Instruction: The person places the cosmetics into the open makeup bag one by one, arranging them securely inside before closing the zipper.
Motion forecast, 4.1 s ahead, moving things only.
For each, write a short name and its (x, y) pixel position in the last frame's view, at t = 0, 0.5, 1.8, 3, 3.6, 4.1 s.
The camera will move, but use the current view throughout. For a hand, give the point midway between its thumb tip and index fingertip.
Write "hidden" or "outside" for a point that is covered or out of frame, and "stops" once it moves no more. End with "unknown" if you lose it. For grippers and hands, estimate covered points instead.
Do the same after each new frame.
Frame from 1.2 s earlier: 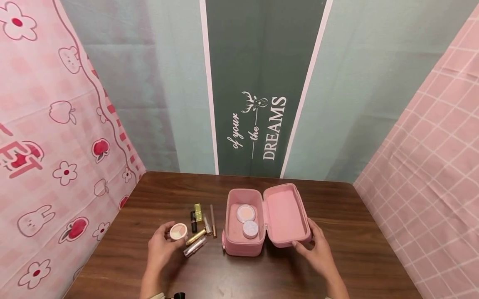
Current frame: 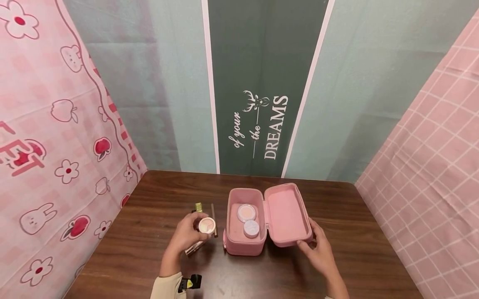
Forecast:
small round cream makeup jar: (207, 226) (215, 223) (228, 216) (243, 213) (245, 224) (247, 233)
left hand: (211, 230) (220, 228) (231, 221) (245, 218) (246, 225) (248, 236)

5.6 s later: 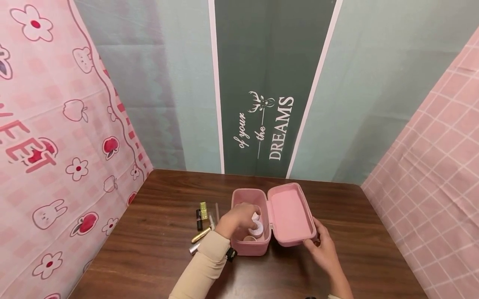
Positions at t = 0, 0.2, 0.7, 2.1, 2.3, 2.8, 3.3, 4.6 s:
black lipstick: (199, 219) (199, 219) (199, 219) (199, 219) (199, 219) (199, 219) (195, 221) (185, 222)
left hand: (263, 224) (264, 225) (258, 226) (228, 219) (227, 220) (228, 226) (225, 228) (221, 220)

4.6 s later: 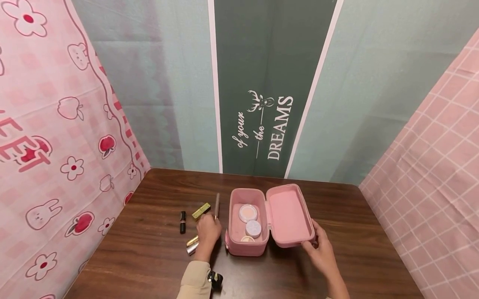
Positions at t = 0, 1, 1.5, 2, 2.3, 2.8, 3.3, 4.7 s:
slim rose-brown makeup pencil: (217, 208) (218, 211) (225, 209) (231, 212) (234, 213) (233, 216) (234, 219) (237, 222)
left hand: (219, 221) (223, 223) (228, 220) (234, 219) (237, 221) (238, 222) (237, 221) (233, 224)

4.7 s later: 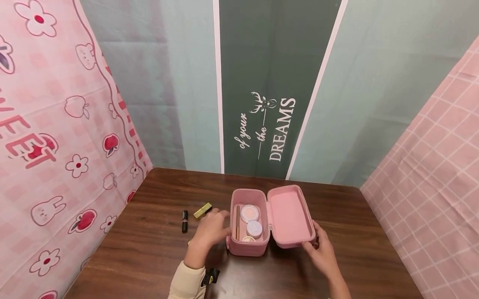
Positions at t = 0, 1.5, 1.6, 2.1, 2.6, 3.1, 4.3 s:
silver-pink cosmetic tube: (198, 245) (198, 245) (198, 245) (204, 241) (202, 242) (201, 239) (209, 218)
left hand: (235, 224) (211, 242) (209, 242) (203, 249) (202, 249) (204, 248) (212, 222)

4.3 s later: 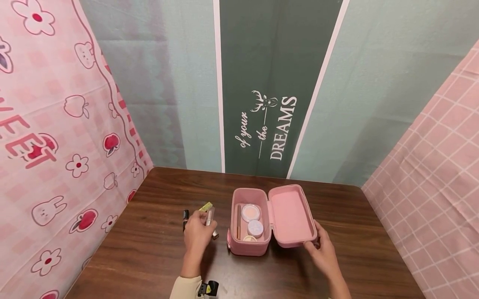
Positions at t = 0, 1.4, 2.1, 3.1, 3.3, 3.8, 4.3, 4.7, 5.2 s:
silver-pink cosmetic tube: (210, 218) (230, 200) (236, 202) (237, 217) stops
left hand: (213, 221) (235, 205) (241, 206) (253, 216) (251, 218) (236, 222) (224, 231) (211, 236) (209, 239)

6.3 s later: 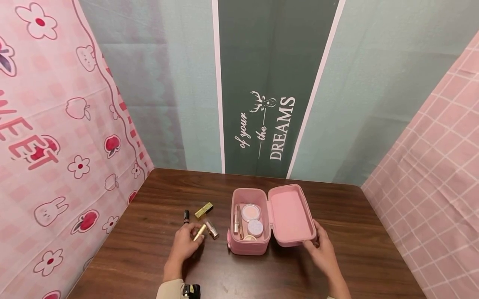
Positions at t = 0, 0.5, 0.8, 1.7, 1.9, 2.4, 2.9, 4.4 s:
gold mascara tube: (200, 233) (207, 230) (212, 223) (224, 213) (228, 214) (233, 213) (235, 211) (243, 228)
left hand: (205, 236) (212, 233) (216, 226) (229, 212) (233, 212) (239, 212) (240, 209) (238, 221)

